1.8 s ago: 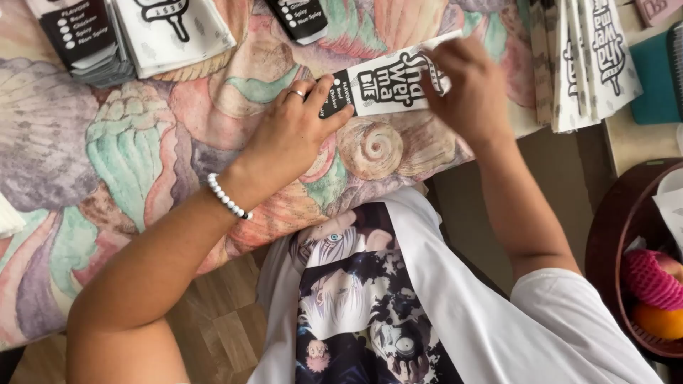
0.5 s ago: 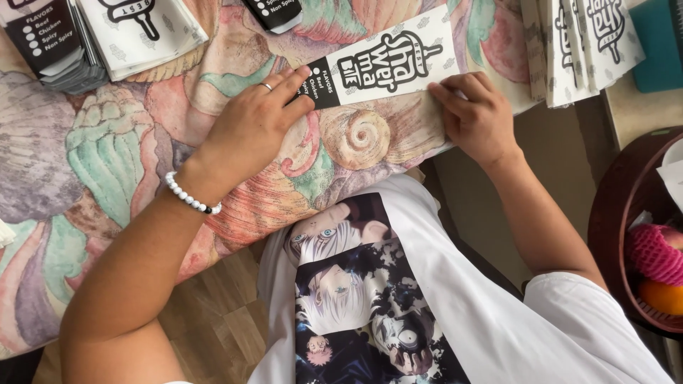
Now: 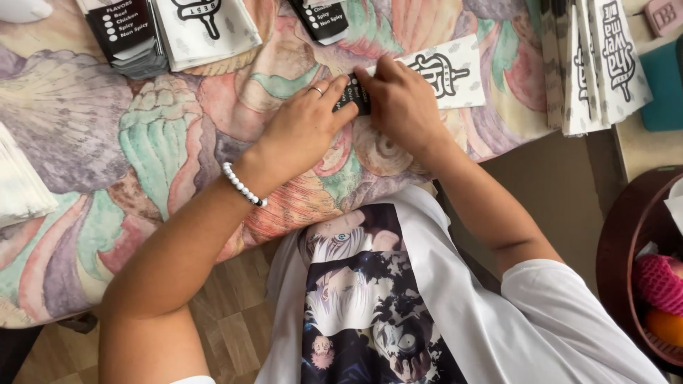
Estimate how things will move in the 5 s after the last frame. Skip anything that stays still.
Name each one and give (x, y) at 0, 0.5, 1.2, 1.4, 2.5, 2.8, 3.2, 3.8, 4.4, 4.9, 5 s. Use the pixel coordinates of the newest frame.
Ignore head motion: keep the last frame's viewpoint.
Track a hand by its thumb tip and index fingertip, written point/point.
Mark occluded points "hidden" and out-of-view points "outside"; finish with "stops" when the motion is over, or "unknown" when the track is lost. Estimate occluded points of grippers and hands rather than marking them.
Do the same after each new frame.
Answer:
folded shawarma paper wrapper: (416, 77) (408, 80) (426, 80) (421, 80) (448, 92) (467, 81) (470, 112) (589, 60) (585, 57) stops
left hand: (333, 117)/(347, 111) (328, 123)/(372, 107) (318, 124)/(378, 109) (332, 111)/(368, 88) (397, 90)/(378, 97) (412, 66)/(395, 73) (416, 109)/(390, 109) (342, 15)/outside outside outside outside
right hand: (361, 86)/(356, 67) (453, 105)/(430, 81) (473, 108)/(460, 109) (468, 110)/(461, 113) (522, 84)/(508, 90) (505, 109)/(544, 58) (490, 94)/(495, 102) (611, 39)/(626, 32) outside outside outside

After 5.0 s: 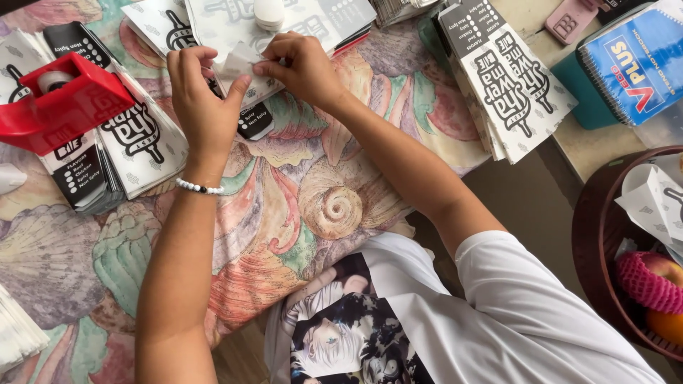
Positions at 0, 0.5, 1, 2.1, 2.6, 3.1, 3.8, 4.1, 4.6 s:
printed shawarma wrapper sheet: (286, 26) (285, 26) (277, 34) (238, 40) (221, 21) (228, 47) (258, 111) (258, 119) (254, 114)
small white bottle: (269, 14) (269, 14) (269, 14) hidden (286, 12) hidden hidden hidden hidden
left hand: (247, 77)/(214, 57) (238, 72)/(229, 72) (236, 73)/(217, 52) (240, 70)/(233, 71) (229, 26)/(215, 44) (187, 85)/(213, 70) (220, 136)/(178, 101) (217, 142)/(212, 119) (216, 141)/(217, 125)
right hand: (252, 69)/(268, 70) (256, 58)/(264, 59) (255, 70)/(257, 57) (250, 48)/(253, 33) (266, 46)/(274, 19) (301, 77)/(297, 9) (344, 67)/(345, 31) (336, 80)/(335, 30) (339, 83)/(338, 51)

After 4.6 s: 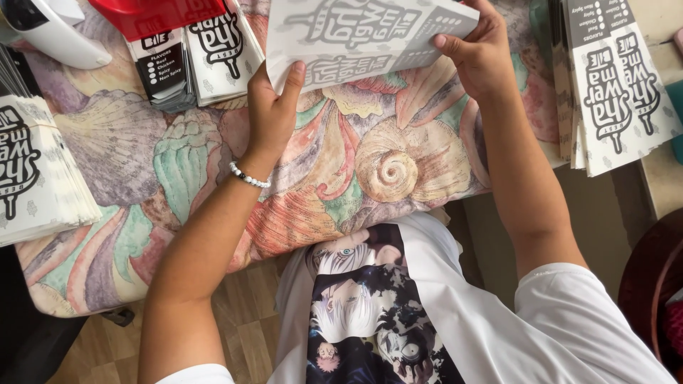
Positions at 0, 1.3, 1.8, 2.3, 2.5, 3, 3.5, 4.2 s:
printed shawarma wrapper sheet: (365, 37) (357, 36) (378, 111) (377, 158) stops
left hand: (302, 65)/(303, 52) (305, 69)/(314, 63) (311, 164)/(335, 125) (312, 104)/(316, 97) (312, 108)/(316, 99) (311, 104)/(313, 97) (309, 104)/(308, 104) (305, 100)/(306, 103)

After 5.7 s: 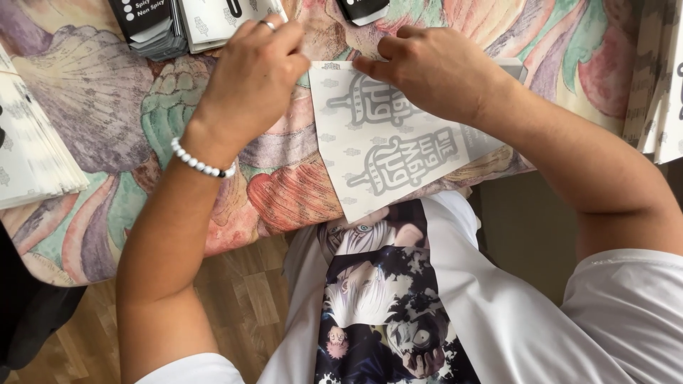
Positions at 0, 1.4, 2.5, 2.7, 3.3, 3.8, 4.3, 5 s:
printed shawarma wrapper sheet: (403, 130) (419, 130) (419, 132) (418, 127) (414, 139) (419, 130) (414, 129) (412, 127)
left hand: (308, 54)/(283, 70) (338, 91)/(365, 56) (351, 93)/(393, 63) (348, 92)/(391, 62) (359, 92)/(368, 65) (339, 85)/(374, 60) (332, 92)/(354, 67) (331, 89)/(364, 65)
right hand: (399, 66)/(357, 61) (504, 65)/(448, 55) (485, 68)/(461, 62) (501, 68)/(501, 71) (397, 84)/(389, 73) (482, 76)/(469, 68) (455, 83)/(446, 76) (446, 80)/(434, 70)

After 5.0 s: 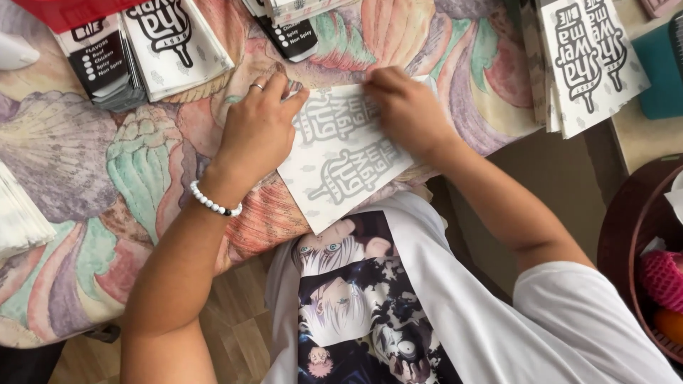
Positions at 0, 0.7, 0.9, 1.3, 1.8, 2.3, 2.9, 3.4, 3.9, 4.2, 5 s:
printed shawarma wrapper sheet: (354, 141) (351, 143) (359, 143) (362, 141) (379, 41) (348, 34) (391, 103) (364, 92) (375, 88) (384, 91) (376, 95)
left hand: (277, 118)/(303, 95) (280, 109)/(306, 91) (331, 113)/(308, 96) (352, 120)/(343, 86) (323, 52)/(316, 52) (307, 62)/(312, 44) (274, 75)/(272, 65) (284, 84)/(284, 76) (297, 111)/(303, 110) (311, 139)/(316, 139) (314, 145)/(317, 145)
right hand: (375, 98)/(363, 91) (370, 100)/(361, 97) (439, 90)/(422, 84) (434, 83)/(431, 66) (436, 91)/(447, 10) (387, 51)/(390, 48) (389, 55)/(401, 43) (347, 40)/(339, 27) (348, 157)/(338, 145) (351, 161)/(343, 152) (348, 133)/(349, 134)

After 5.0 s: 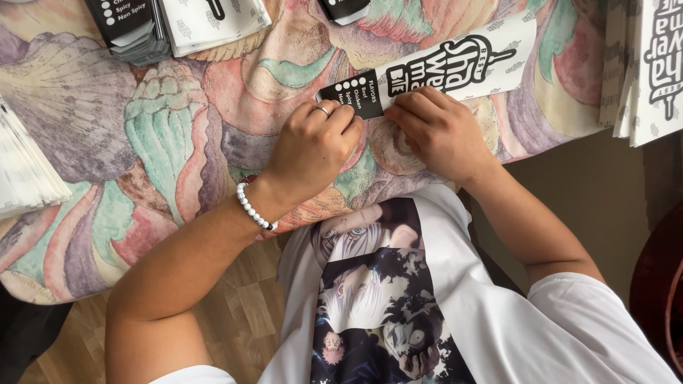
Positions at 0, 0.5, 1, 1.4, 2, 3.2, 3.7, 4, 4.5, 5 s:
left hand: (353, 124)/(355, 124) (353, 120)/(359, 122) (354, 117)/(355, 120) (348, 118)/(351, 125) (340, 126)/(371, 99) (347, 125)/(370, 102) (357, 125)/(368, 108) (353, 126)/(369, 104) (347, 128)/(389, 101) (344, 113)/(364, 89)
right hand: (393, 113)/(393, 114) (407, 113)/(407, 113) (444, 109)/(442, 106) (448, 104)/(436, 99) (408, 118)/(402, 107) (449, 87)/(438, 82) (408, 61)/(397, 61) unknown

